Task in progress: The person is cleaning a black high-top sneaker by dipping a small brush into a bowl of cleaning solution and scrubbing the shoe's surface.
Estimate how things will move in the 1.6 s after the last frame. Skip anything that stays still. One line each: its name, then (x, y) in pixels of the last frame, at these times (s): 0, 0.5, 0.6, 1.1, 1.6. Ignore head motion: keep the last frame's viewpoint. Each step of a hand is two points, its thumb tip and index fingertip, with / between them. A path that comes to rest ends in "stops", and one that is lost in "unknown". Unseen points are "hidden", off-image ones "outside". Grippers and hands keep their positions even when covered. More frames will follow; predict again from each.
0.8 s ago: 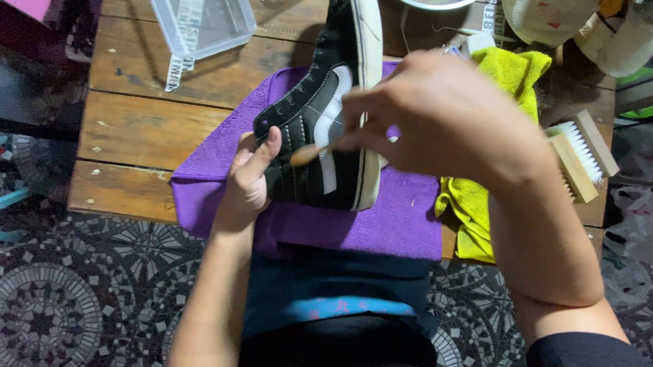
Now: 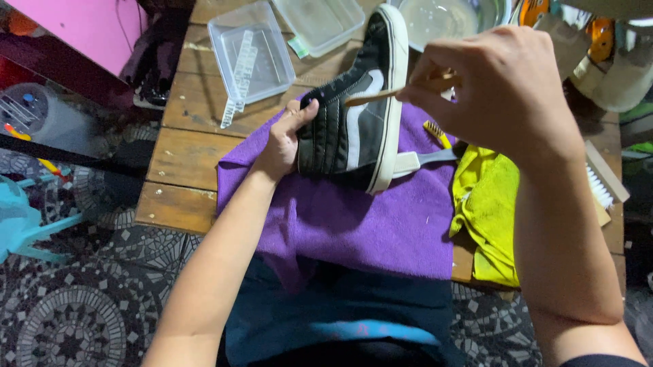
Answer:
black high-top sneaker: (359, 114) (355, 109) (353, 102) (351, 102) (356, 106)
wooden toothbrush: (393, 93) (373, 87) (351, 131) (416, 97) (404, 136)
left hand: (317, 104)/(327, 112) (309, 116)/(341, 116) (307, 110)/(341, 118) (319, 114)/(297, 120) (329, 130)/(347, 115)
right hand: (400, 92)/(419, 91) (375, 90)/(388, 91) (367, 113)/(368, 119) (429, 110)/(447, 108) (413, 125)/(409, 123)

